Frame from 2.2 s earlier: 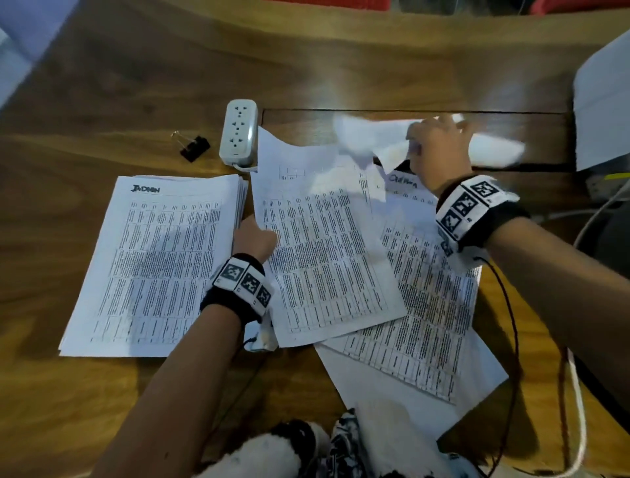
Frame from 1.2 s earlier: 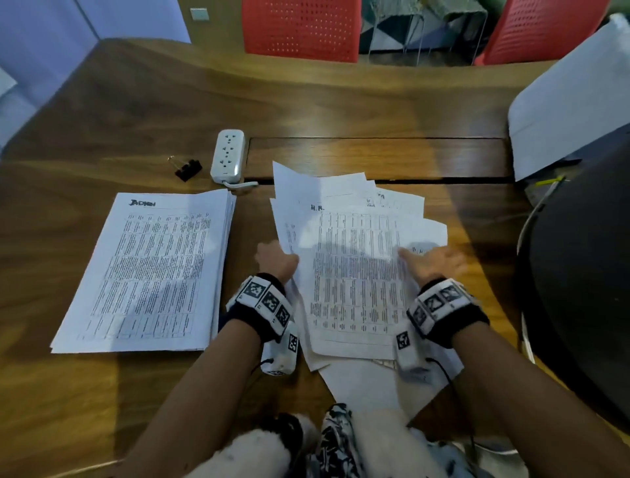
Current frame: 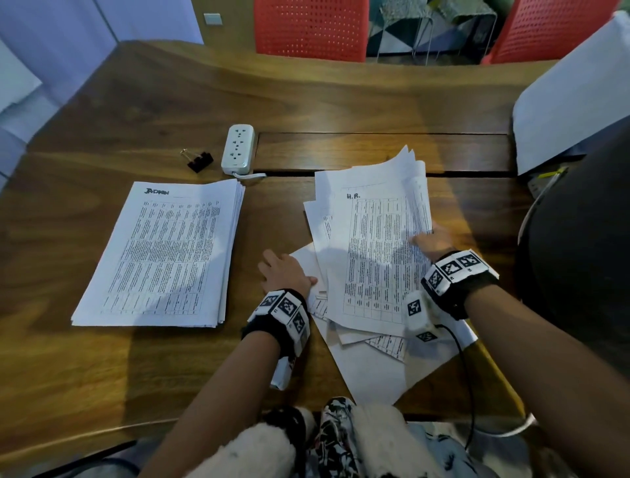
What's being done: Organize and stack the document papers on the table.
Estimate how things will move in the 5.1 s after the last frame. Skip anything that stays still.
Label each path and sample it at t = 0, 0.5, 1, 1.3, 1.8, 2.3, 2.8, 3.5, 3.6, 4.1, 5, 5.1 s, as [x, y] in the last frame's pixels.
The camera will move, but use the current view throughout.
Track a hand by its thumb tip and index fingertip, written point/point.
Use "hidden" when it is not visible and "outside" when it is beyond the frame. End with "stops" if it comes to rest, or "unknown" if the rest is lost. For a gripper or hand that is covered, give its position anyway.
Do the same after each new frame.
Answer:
bunch of printed sheets: [374, 251] [402, 264] [386, 265] [360, 259] [344, 253] [363, 251] [356, 280] [360, 183] [359, 180] [344, 183] [327, 162] [326, 143]
left hand: [315, 275]/[284, 261] [327, 269]/[299, 255] [259, 181]/[241, 178] [286, 89]/[262, 84] [362, 212]/[383, 240] [325, 218]/[300, 239] [324, 233]/[304, 235] [322, 177]/[307, 157] [326, 180]/[308, 159] [310, 190]/[300, 161] [278, 170]/[269, 164] [276, 155]/[267, 149]
right hand: [410, 242]/[419, 229] [449, 246]/[454, 234] [432, 255]/[432, 249] [398, 243]/[404, 227] [380, 259]/[385, 244] [424, 244]/[423, 238] [392, 254]/[396, 245] [418, 197]/[435, 160] [417, 196]/[430, 157] [391, 196]/[396, 165] [405, 141]/[371, 148] [426, 139]/[391, 148]

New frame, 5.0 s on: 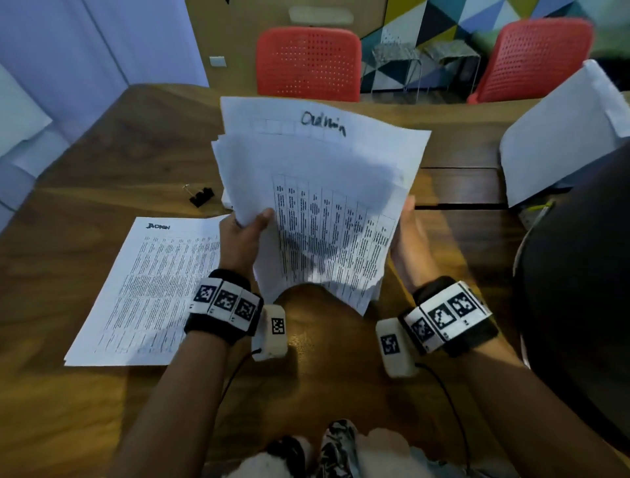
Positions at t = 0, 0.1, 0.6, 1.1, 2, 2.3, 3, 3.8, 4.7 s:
bunch of printed sheets: [323, 202] [321, 185] [334, 217] [332, 203] [329, 227] [300, 204] [169, 289] [154, 258] [151, 228]
paper stack labeled Admin: [150, 290] [150, 290] [150, 290] [150, 290] [150, 290] [150, 290] [150, 290] [158, 268] hidden
left hand: [276, 209]/[267, 202] [274, 196]/[266, 190] [288, 191]/[277, 180] [281, 188]/[273, 180] [292, 240]/[282, 223] [253, 220]/[244, 216] [127, 271]/[118, 264] [138, 267]/[125, 289] [81, 191]/[112, 170]
right hand: [396, 186]/[364, 189] [415, 185]/[383, 191] [418, 168]/[450, 140] [393, 194]/[393, 173] [383, 240]/[385, 210] [351, 226]/[355, 207] [206, 316]/[213, 318] [158, 271]/[166, 236] [219, 210]/[235, 142]

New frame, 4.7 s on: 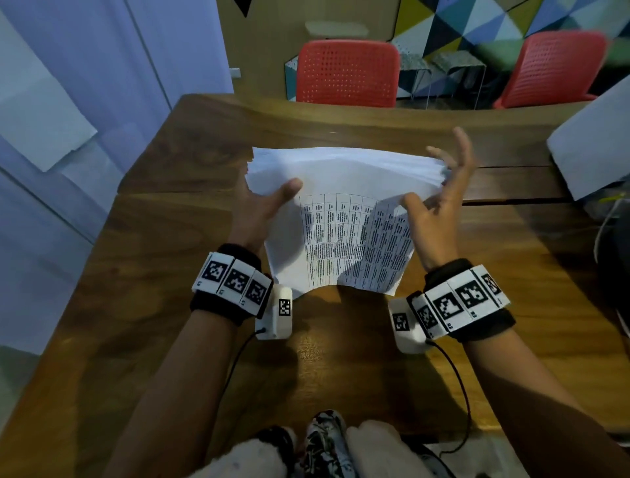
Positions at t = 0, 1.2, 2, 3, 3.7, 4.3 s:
bunch of printed sheets: [343, 217] [344, 229] [350, 234] [325, 186] [346, 207] [348, 198]
left hand: [308, 183]/[285, 168] [314, 227]/[307, 205] [296, 224]/[285, 210] [284, 219]/[290, 226] [309, 159]/[293, 157] [292, 188]/[295, 178]
right hand: [404, 199]/[445, 137] [322, 193]/[334, 170] [412, 228]/[421, 204] [363, 181]/[364, 165] [401, 181]/[437, 120] [408, 207]/[415, 184]

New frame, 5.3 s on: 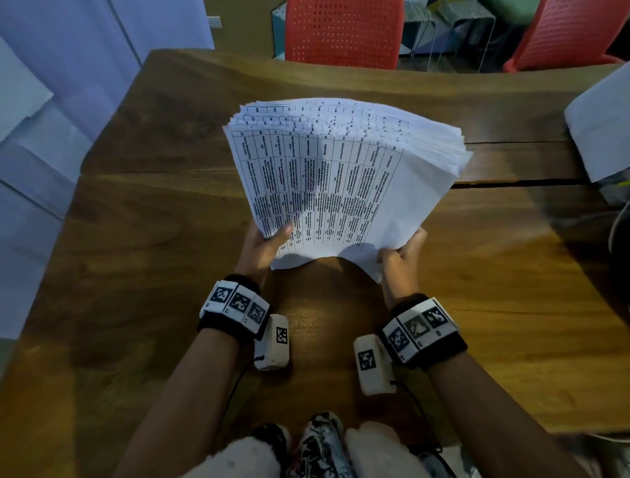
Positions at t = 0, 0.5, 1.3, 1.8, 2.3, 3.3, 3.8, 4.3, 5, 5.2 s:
bunch of printed sheets: [337, 187] [338, 181] [336, 189] [326, 195] [314, 214] [359, 237] [340, 278] [334, 293] [337, 297] [337, 297]
left hand: [296, 225]/[287, 205] [301, 227]/[301, 201] [301, 218]/[291, 187] [298, 232]/[289, 203] [299, 231]/[285, 207] [297, 240]/[300, 245] [284, 261]/[288, 261] [287, 251]/[257, 253] [302, 273]/[288, 229] [311, 275]/[291, 229]
right hand: [379, 252]/[399, 222] [386, 233]/[389, 219] [381, 234]/[398, 227] [399, 158]/[432, 100] [310, 178]/[337, 163] [389, 259]/[393, 265] [416, 241]/[432, 236] [371, 270]/[390, 243] [365, 279]/[361, 240] [362, 277]/[368, 239]

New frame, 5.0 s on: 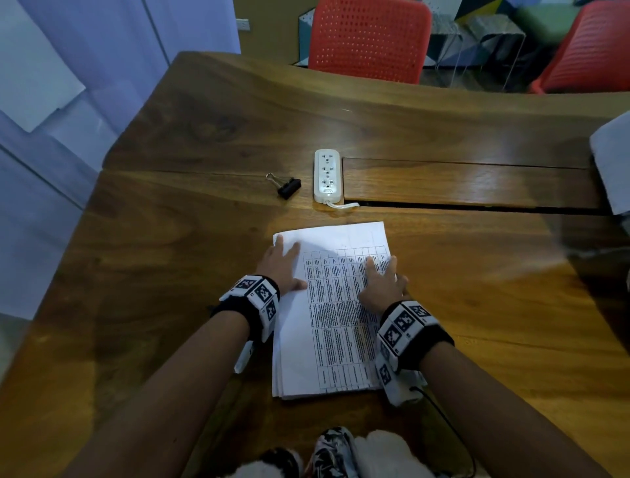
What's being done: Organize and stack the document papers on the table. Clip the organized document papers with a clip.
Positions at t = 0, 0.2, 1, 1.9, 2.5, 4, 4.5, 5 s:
black binder clip: [288, 187] [288, 187] [288, 187] [274, 164] [312, 211] [361, 253] [367, 240] [337, 237]
left hand: [307, 285]/[296, 239] [316, 288]/[299, 239] [289, 199]/[280, 196] [277, 174]/[274, 153] [319, 222]/[321, 199] [361, 230]/[378, 240] [343, 246]/[353, 249] [345, 238]/[347, 219]
right hand: [369, 297]/[368, 257] [366, 294]/[375, 256] [308, 247]/[314, 214] [304, 263]/[319, 223] [354, 203]/[352, 209] [379, 226]/[388, 239] [388, 221]/[390, 233] [360, 219]/[364, 227]

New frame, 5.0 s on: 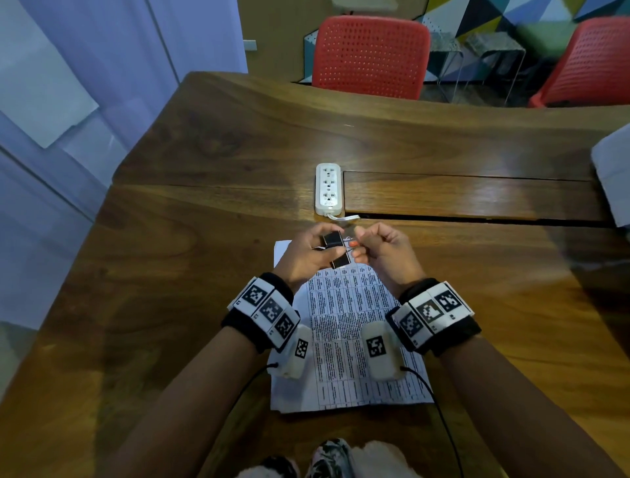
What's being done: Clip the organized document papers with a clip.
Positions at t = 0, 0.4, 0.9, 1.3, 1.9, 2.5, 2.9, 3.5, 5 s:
black binder clip: [336, 248] [322, 247] [356, 242] [357, 242] [322, 224] [323, 235] [308, 237] [309, 242] [284, 247]
left hand: [344, 249]/[345, 231] [328, 256]/[335, 239] [293, 278]/[272, 269] [292, 277]/[273, 267] [293, 273]/[279, 272] [294, 252]/[277, 262] [285, 250]/[290, 254] [285, 253]/[284, 248] [273, 248]/[270, 242]
right hand: [358, 231]/[361, 239] [336, 249]/[333, 251] [366, 246]/[366, 250] [368, 249]/[366, 253] [337, 230]/[334, 238] [336, 242]/[329, 245] [321, 227]/[327, 233] [307, 224]/[313, 225] [275, 226]/[281, 235]

